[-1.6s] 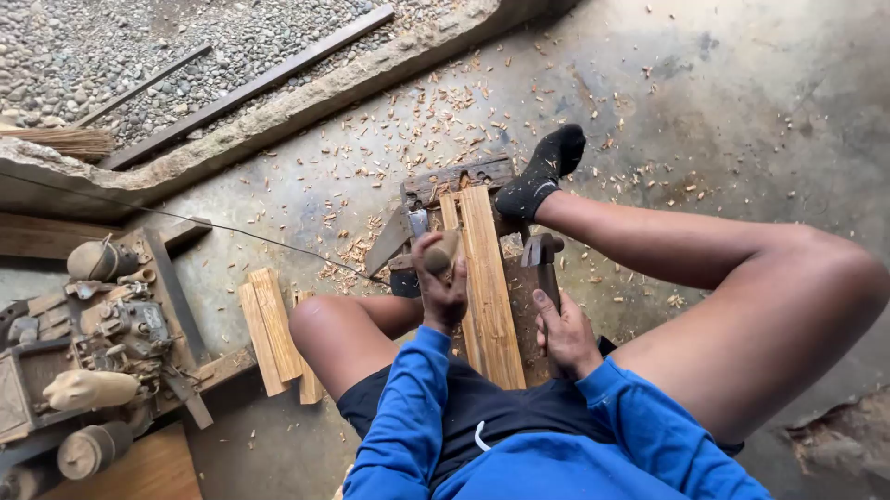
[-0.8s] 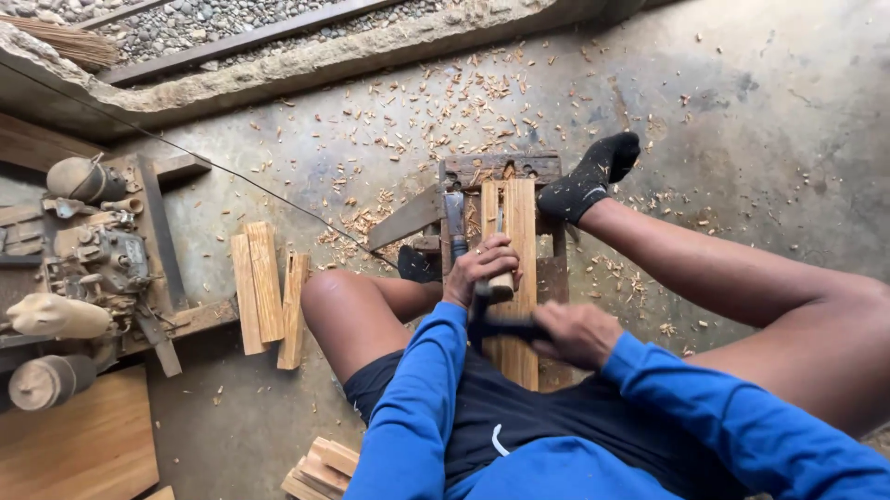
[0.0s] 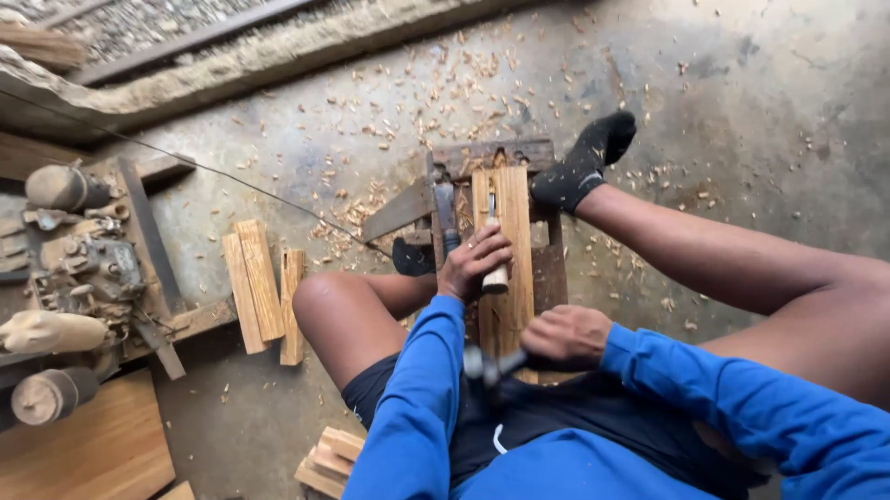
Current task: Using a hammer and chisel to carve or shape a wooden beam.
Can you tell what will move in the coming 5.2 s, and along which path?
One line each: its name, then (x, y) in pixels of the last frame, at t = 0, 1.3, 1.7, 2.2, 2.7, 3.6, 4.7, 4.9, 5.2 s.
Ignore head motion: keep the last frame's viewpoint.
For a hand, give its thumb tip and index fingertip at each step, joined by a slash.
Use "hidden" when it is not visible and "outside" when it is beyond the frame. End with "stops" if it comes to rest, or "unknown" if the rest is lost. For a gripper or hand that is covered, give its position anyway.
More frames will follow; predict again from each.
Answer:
claw hammer: (512, 362) (547, 312) (547, 289) (525, 179) (584, 238) (583, 227) (535, 93) (526, 70) (510, 110)
chisel with thick wooden handle: (494, 257) (462, 158) (466, 161) (480, 193) (469, 121) (485, 120) (489, 128) (481, 137) (486, 140)
left hand: (505, 261)/(509, 252) (497, 155)/(482, 154) (499, 160)/(485, 157) (505, 195)/(498, 179) (488, 94)/(480, 101) (499, 116)/(482, 104) (509, 114)/(493, 102) (503, 126)/(489, 114) (509, 136)/(497, 122)
right hand: (541, 342)/(535, 335) (550, 337)/(563, 319) (541, 311)/(559, 291) (529, 200)/(558, 190) (572, 252)/(572, 260) (573, 235)/(574, 257) (520, 115)/(547, 126) (533, 86)/(567, 112) (513, 129)/(540, 139)

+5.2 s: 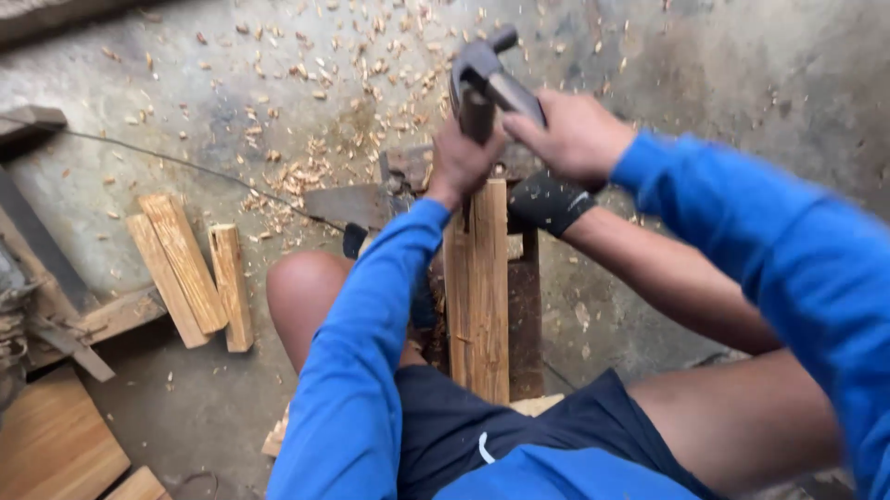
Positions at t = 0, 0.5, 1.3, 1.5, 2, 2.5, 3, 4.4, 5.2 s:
claw hammer: (509, 92) (623, 254) (628, 225) (535, 253) (596, 316) (556, 307) (551, 317) (556, 336) (517, 343)
chisel with thick wooden handle: (476, 128) (451, 176) (483, 183) (455, 184) (470, 297) (421, 251) (450, 276) (461, 293) (484, 274)
left hand: (506, 126)/(490, 104) (496, 182)/(479, 174) (515, 186)/(502, 180) (488, 181)/(479, 161) (479, 294)/(492, 296) (456, 236)/(433, 224) (483, 266)/(470, 259) (504, 310)/(468, 272) (479, 276)/(498, 270)
right hand: (512, 120)/(543, 131) (621, 274)/(605, 290) (546, 287)/(558, 266) (529, 286)/(563, 276) (589, 333)/(571, 344) (547, 328)/(539, 331) (539, 345)/(536, 342) (542, 362)/(538, 355) (533, 360)/(544, 338)

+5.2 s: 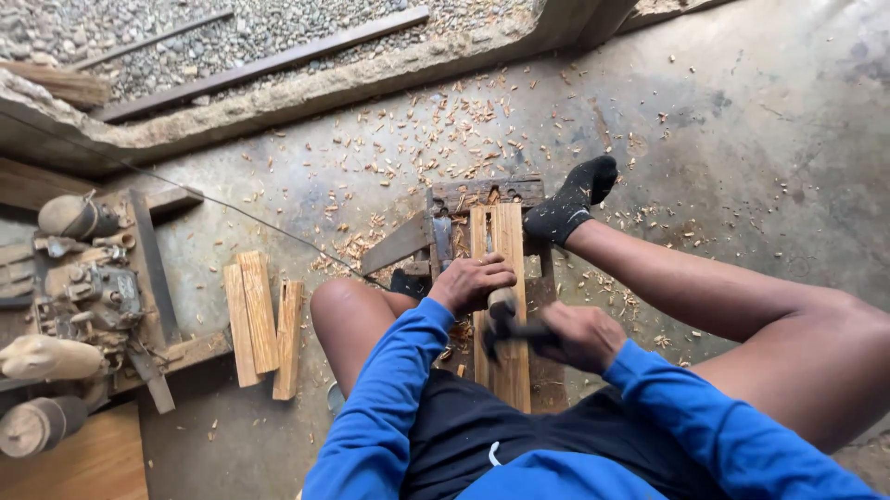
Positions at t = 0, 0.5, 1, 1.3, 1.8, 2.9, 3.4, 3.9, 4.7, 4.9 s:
claw hammer: (526, 332) (503, 337) (506, 398) (500, 379) (532, 341) (534, 244) (600, 284) (597, 275) (585, 277) (583, 279)
chisel with thick wooden handle: (498, 285) (493, 286) (490, 284) (492, 282) (468, 186) (483, 243) (483, 162) (445, 174) (466, 168) (469, 175)
left hand: (494, 287)/(510, 280) (491, 282)/(510, 280) (489, 286)/(505, 278) (491, 278)/(506, 275) (490, 194)/(478, 173) (507, 254)/(503, 221) (500, 159)/(482, 152) (442, 162)/(447, 158) (487, 164)/(475, 152) (477, 165)/(478, 159)
right hand: (541, 349)/(549, 326) (525, 354)/(533, 332) (520, 383)/(518, 370) (523, 361)/(522, 356) (538, 357)/(547, 339) (536, 268)/(558, 260) (581, 299)/(586, 310) (580, 281)/(582, 297) (572, 284)/(575, 303) (568, 285)/(572, 305)

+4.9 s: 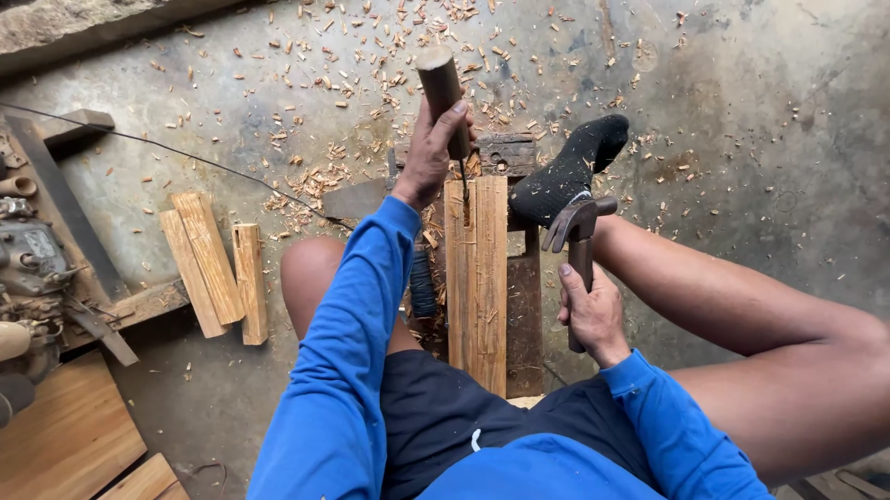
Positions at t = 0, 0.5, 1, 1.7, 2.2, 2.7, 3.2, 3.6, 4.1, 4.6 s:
claw hammer: (580, 258) (576, 256) (518, 76) (566, 115) outside (532, 54) (559, 135) (576, 1) (540, 40) (505, 89)
chisel with thick wooden handle: (449, 117) (483, 137) (494, 125) (509, 190) (480, 134) (489, 136) (480, 165) (473, 116) (478, 122) (472, 110)
left hand: (460, 106)/(462, 91) (516, 141)/(491, 103) (515, 136)/(502, 111) (521, 213)/(532, 179) (510, 134)/(499, 141) (514, 144)/(503, 146) (516, 183)/(508, 163) (500, 97)/(490, 101) (501, 113)/(491, 117) (498, 112)/(488, 111)
right hand: (562, 267)/(564, 285) (561, 267)/(563, 284) (522, 125)/(542, 115) (550, 142)/(571, 173) outside/(576, 12) (554, 45)/(565, 28) (546, 156)/(562, 159) (522, 37)/(543, 37) (530, 77)/(554, 65) (541, 110)/(553, 106)

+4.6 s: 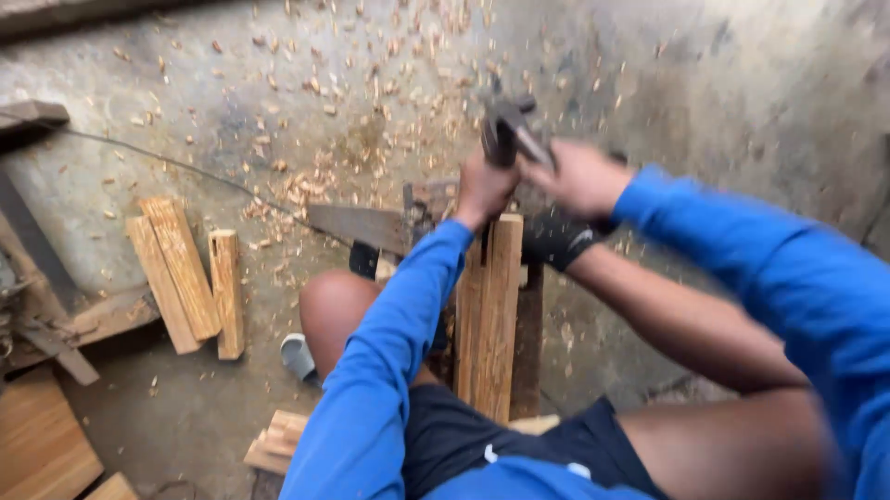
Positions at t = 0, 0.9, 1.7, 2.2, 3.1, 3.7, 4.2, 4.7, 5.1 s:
claw hammer: (528, 143) (559, 362) (689, 368) (610, 356) (597, 365) (564, 360) (593, 366) (600, 365) (591, 350)
chisel with thick wooden handle: (496, 161) (489, 254) (489, 233) (495, 215) (478, 277) (471, 255) (492, 357) (505, 309) (490, 228)
left hand: (523, 166)/(512, 162) (523, 248)/(506, 242) (517, 232)/(507, 228) (531, 221)/(515, 210) (504, 278)/(497, 273) (500, 258)/(495, 245) (512, 349)/(517, 345) (529, 286)/(520, 286) (478, 238)/(486, 222)
right hand: (564, 166)/(573, 162) (547, 379)/(545, 377) (624, 389)/(638, 351) (596, 383)/(593, 367) (591, 385)/(576, 370) (551, 380)/(560, 362) (586, 388)/(577, 378) (593, 387)/(581, 371) (580, 374)/(572, 369)

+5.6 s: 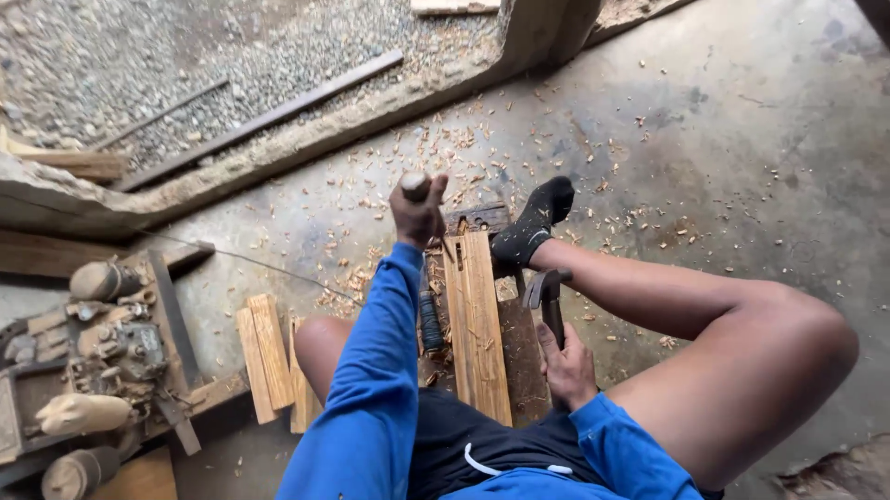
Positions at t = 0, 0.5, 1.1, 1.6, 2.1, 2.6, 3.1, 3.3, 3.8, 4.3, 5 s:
claw hammer: (552, 317) (540, 318) (468, 174) (483, 149) (523, 267) (559, 330) (538, 343) (537, 341) (527, 335) (523, 334) (428, 240)
chisel with thick wooden handle: (424, 204) (456, 192) (456, 215) (467, 208) (465, 313) (410, 260) (400, 250) (425, 234) (448, 225) (440, 228) (450, 250)
left hand: (443, 179)/(433, 181) (481, 175)/(471, 178) (478, 182)/(472, 184) (488, 201)/(485, 201) (473, 310)/(477, 299) (400, 256)/(377, 242) (396, 239)/(387, 224) (421, 226)/(416, 208) (453, 228)/(463, 215) (445, 231)/(456, 219) (468, 240)/(466, 231)
right hand: (540, 327)/(546, 341) (528, 332)/(534, 344) (480, 157)/(494, 158) (481, 159)/(508, 171) (516, 263)/(523, 285) (557, 320)/(550, 343) (533, 332)/(530, 357) (533, 334)/(531, 357) (522, 335)/(523, 356) (520, 333)/(520, 354) (432, 272)/(457, 250)

